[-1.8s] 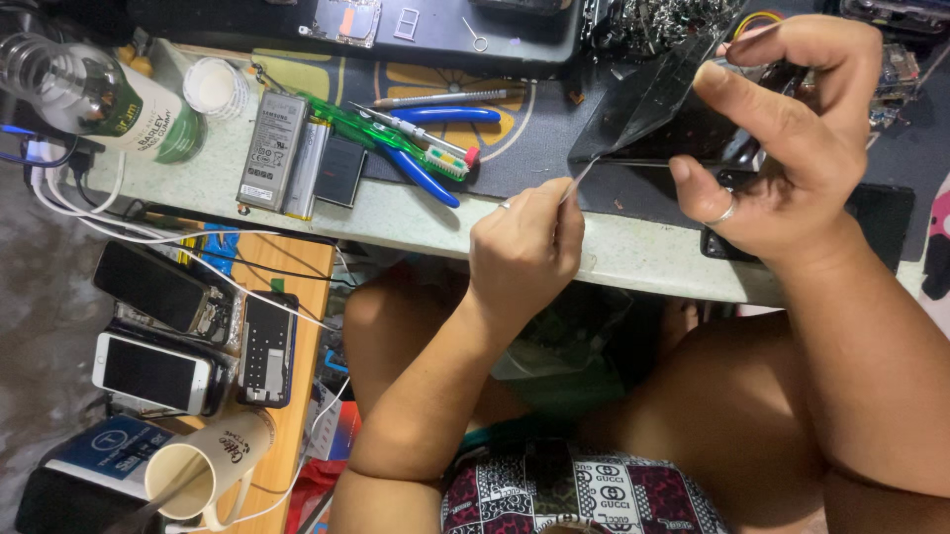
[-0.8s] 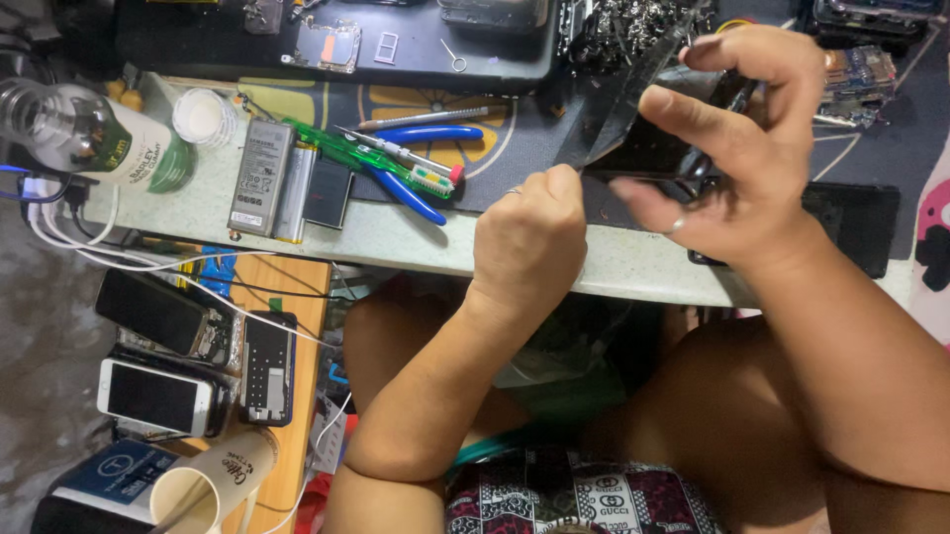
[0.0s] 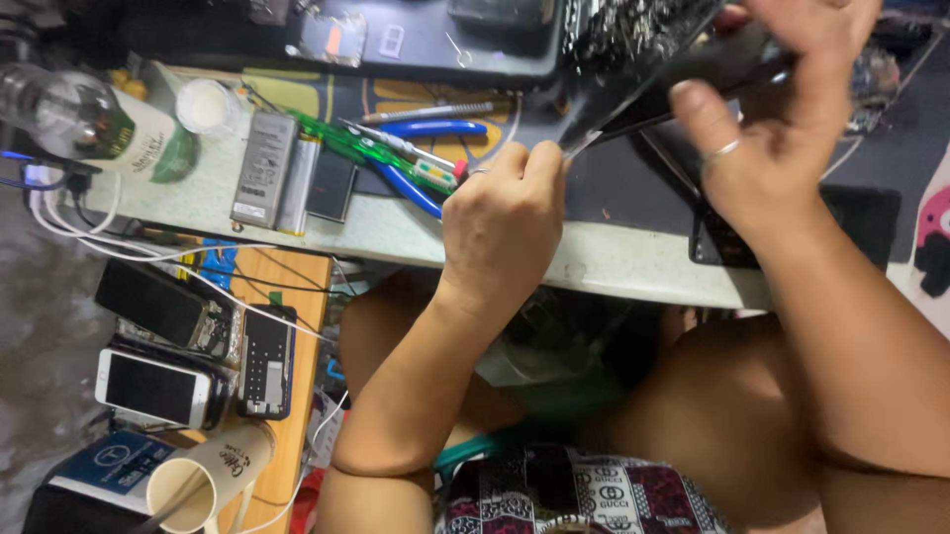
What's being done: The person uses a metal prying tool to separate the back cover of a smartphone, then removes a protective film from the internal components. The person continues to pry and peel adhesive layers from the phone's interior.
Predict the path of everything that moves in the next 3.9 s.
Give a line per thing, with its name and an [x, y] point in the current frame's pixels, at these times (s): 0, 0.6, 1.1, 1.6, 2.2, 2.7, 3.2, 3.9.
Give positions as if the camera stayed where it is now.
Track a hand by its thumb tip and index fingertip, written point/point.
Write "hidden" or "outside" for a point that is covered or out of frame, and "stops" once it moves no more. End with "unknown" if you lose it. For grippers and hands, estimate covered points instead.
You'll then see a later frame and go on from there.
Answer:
opened smartphone with peeling black panel: [686, 82] [727, 61] [705, 68] [706, 77] [684, 83] [673, 103] [668, 113] [677, 126]
thin plastic card with red print: [573, 148] [592, 125] [609, 104] [569, 110] [547, 112] [529, 108] [539, 112] [557, 134]
left hand: [557, 163]/[544, 178] [588, 127]/[578, 133] [561, 127]/[566, 120] [570, 135]/[571, 125] [577, 126]/[565, 87] [559, 128]/[546, 95] [566, 135]/[552, 100] [567, 139]/[551, 76]
right hand: [678, 91]/[744, 18] [740, 35]/[777, 12] [722, 12]/[754, 3] [748, 5]/outside [746, 27]/[774, 6] [741, 48]/[767, 51] [729, 65]/[755, 43] [726, 81]/[742, 50]

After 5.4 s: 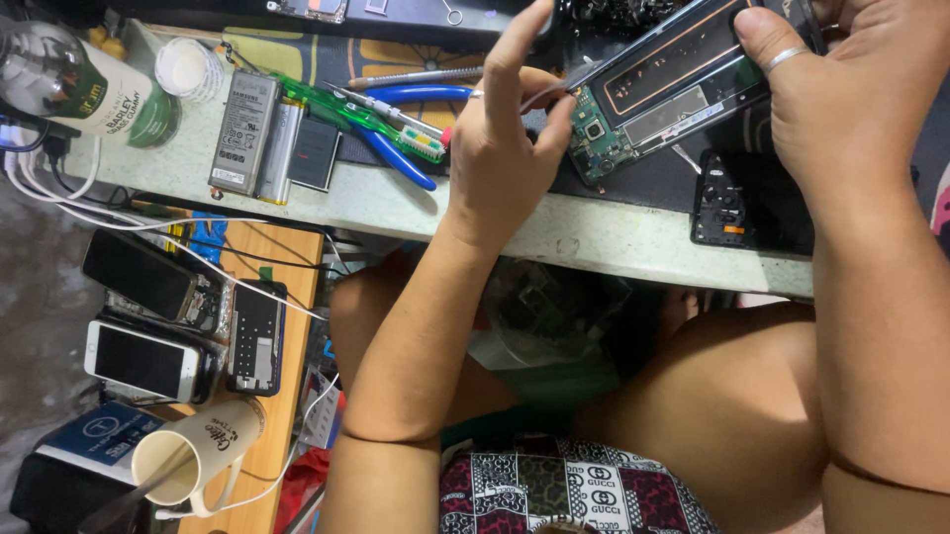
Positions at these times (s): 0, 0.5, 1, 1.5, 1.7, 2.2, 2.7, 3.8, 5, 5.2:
thin plastic card with red print: [546, 89] [553, 82] [539, 92] [507, 115] [514, 109] [533, 110] [544, 112] [563, 112] [498, 96] [539, 140]
left hand: [570, 91]/[534, 6] [569, 84]/[529, 5] [568, 111]/[519, 35] [557, 112]/[492, 43] [556, 117]/[496, 46] [570, 133]/[514, 44] [576, 139]/[545, 63] [576, 119]/[560, 68] [515, 102]/[510, 78] [532, 143]/[530, 124]
right hand: [746, 28]/[769, 28] [748, 31]/[760, 22] [753, 37]/[772, 2] [735, 68]/[783, 40] [740, 84]/[791, 55] [768, 62]/[780, 49] [786, 57]/[802, 46] [731, 80]/[762, 33] [714, 72]/[769, 18] [717, 71]/[777, 8]

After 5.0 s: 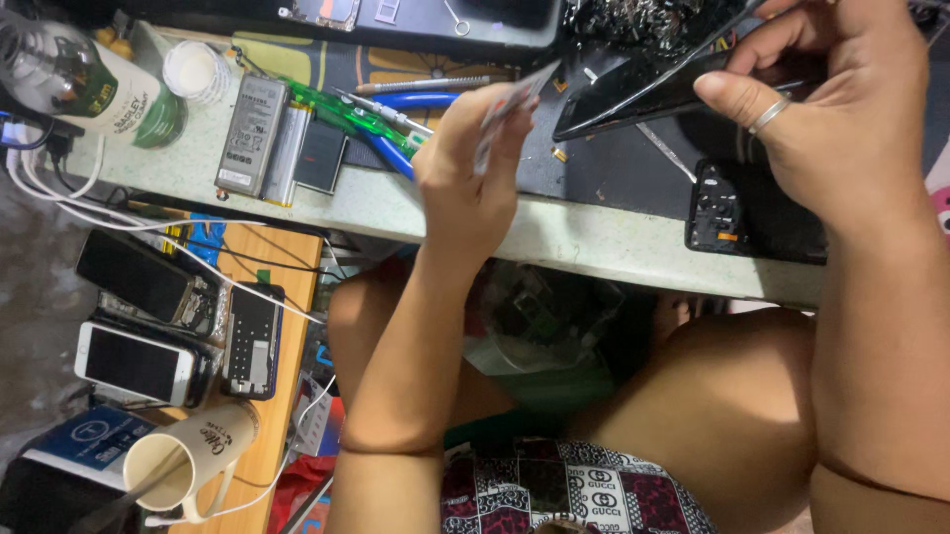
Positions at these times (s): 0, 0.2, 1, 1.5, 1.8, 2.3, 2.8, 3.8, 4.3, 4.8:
opened smartphone with peeling black panel: [683, 86] [687, 88] [702, 80] [704, 80] [704, 75] [697, 76] [691, 75] [685, 72] [694, 68] [694, 70]
thin plastic card with red print: [512, 107] [551, 150] [582, 133] [605, 112] [595, 109] [588, 111] [583, 99] [550, 91] [554, 87] [543, 83]
left hand: [528, 113]/[524, 90] [544, 153]/[543, 135] [550, 145]/[542, 157] [549, 117]/[549, 123] [549, 117]/[540, 122] [543, 116]/[537, 121] [535, 104]/[535, 111] [535, 99]/[533, 93] [529, 94]/[550, 79] [539, 91]/[553, 77]
right hand: [717, 90]/[770, 41] [720, 89]/[778, 32] [694, 115]/[786, 36] [712, 78]/[771, 57] [697, 87]/[736, 68] [692, 88]/[734, 63] [694, 65]/[726, 53] [704, 45]/[734, 34] [721, 46]/[753, 33] [727, 41]/[758, 32]

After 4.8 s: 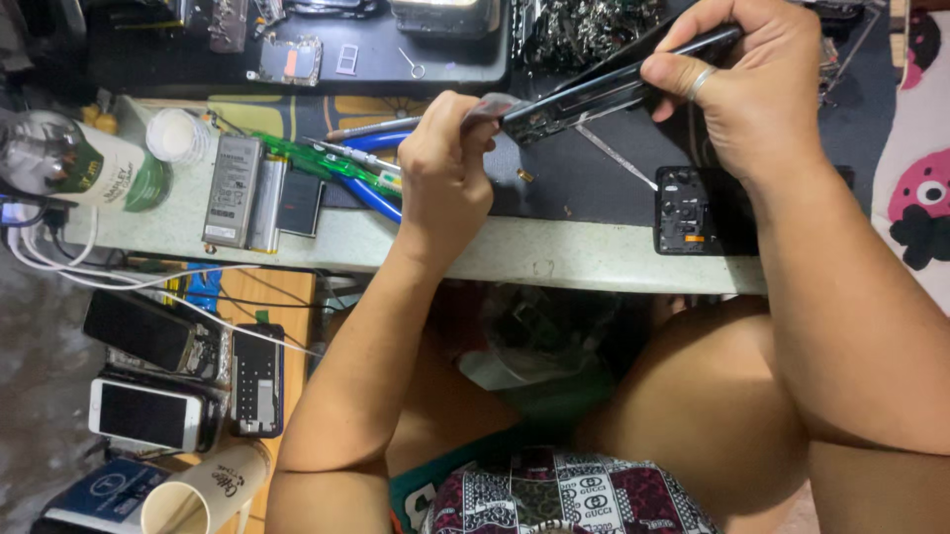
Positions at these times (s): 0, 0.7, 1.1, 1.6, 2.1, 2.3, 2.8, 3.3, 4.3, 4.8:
opened smartphone with peeling black panel: [620, 86] [622, 85] [621, 83] [621, 86] [633, 86] [623, 93] [617, 104] [614, 106] [718, 48] [680, 64]
thin plastic card with red print: [487, 113] [500, 100] [489, 101] [506, 105] [495, 124] [484, 132] [482, 140] [507, 133] [538, 60] [552, 27]
thin metal prying tool: [598, 141] [598, 141] [598, 141] [598, 141] [598, 141] [598, 141] [598, 141] [598, 141] [606, 153] [524, 130]
left hand: [485, 120]/[494, 107] [486, 119]/[497, 101] [488, 121]/[494, 110] [488, 124]/[497, 107] [500, 120]/[516, 99] [493, 127]/[503, 112] [488, 131]/[498, 118] [501, 130]/[516, 102] [572, 135]/[570, 123] [409, 96]/[412, 93]
right hand: [645, 58]/[669, 48] [642, 56]/[671, 47] [645, 56]/[670, 40] [649, 58]/[674, 47] [652, 78]/[681, 50] [647, 88]/[669, 61] [640, 103]/[644, 84] [590, 117]/[587, 102] [795, 33]/[764, 41] [728, 72]/[741, 43]

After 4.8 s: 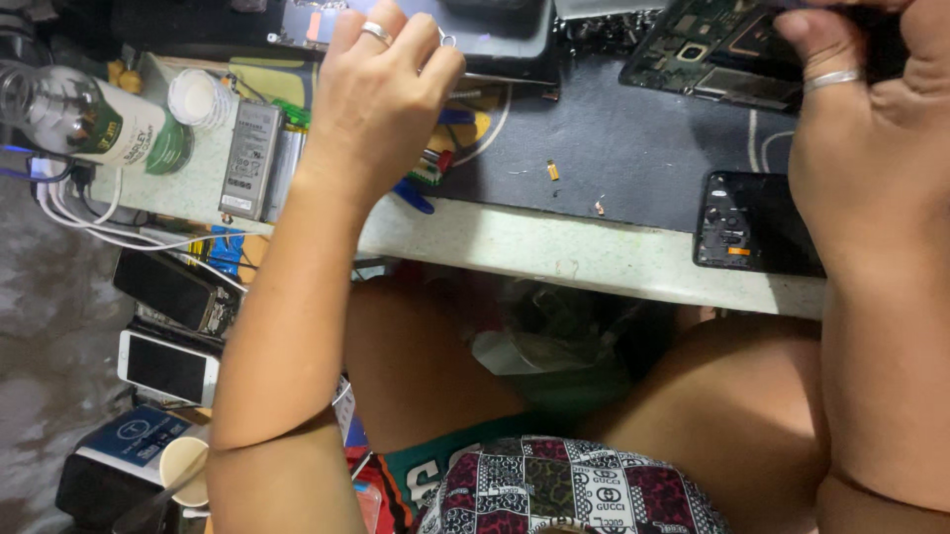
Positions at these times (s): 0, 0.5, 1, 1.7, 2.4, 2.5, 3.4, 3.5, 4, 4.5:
opened smartphone with peeling black panel: [750, 59] [732, 70] [694, 95] [653, 120] [657, 98] [667, 92] [641, 125] [639, 127] [652, 115] [652, 112]
thin plastic card with red print: [601, 6] [596, 18] [556, 38] [514, 77] [517, 66] [527, 60] [504, 105] [501, 111] [530, 111] [535, 101]
thin metal prying tool: [556, 128] [456, 96] [440, 100] stops
left hand: [433, 79]/[435, 76] [544, 125]/[557, 98] [561, 203]/[581, 178] [566, 320]/[593, 276] [581, 346]/[600, 308] [582, 303]/[590, 259] [602, 320]/[620, 294] [585, 281]/[604, 262] [540, 116]/[523, 107] [556, 92]/[529, 102]
right hand: [809, 73]/[831, 39] [788, 92]/[808, 61] [740, 94]/[751, 71] [665, 120]/[662, 111] [694, 100]/[697, 92] [703, 95]/[708, 85] [640, 133]/[640, 124] [634, 139]/[636, 127] [625, 138]/[633, 128] [627, 132]/[634, 126]

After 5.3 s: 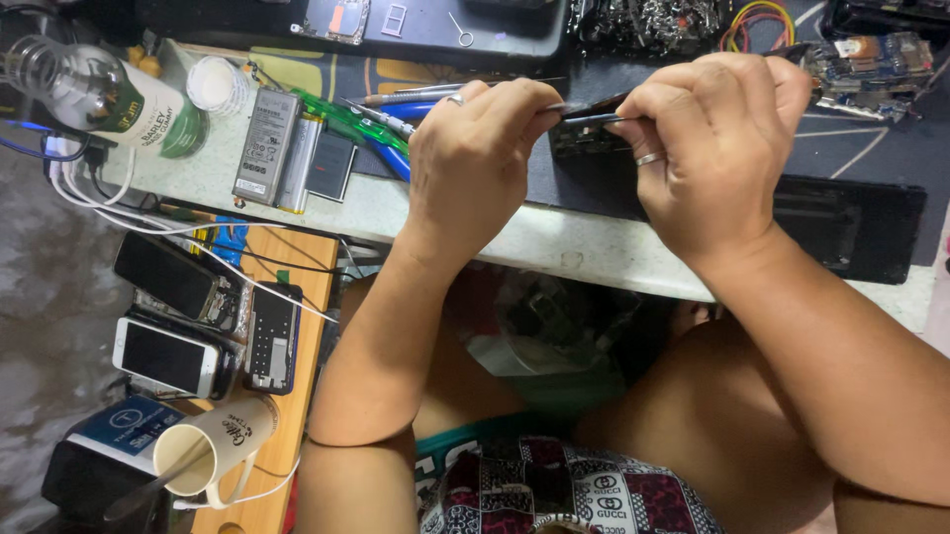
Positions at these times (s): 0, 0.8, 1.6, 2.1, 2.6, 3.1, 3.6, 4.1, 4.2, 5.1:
thin plastic card with red print: [558, 108] hidden hidden hidden [524, 144] [558, 142] [557, 140] [551, 141] [554, 138] hidden
left hand: [559, 106]/[553, 103] [531, 123]/[538, 129] [519, 136]/[525, 138] [514, 141]/[529, 140] [522, 159]/[533, 129] [526, 143]/[523, 151] [523, 141]/[523, 147] [523, 147]/[539, 137] [525, 148]/[536, 142] [531, 157]/[533, 155]

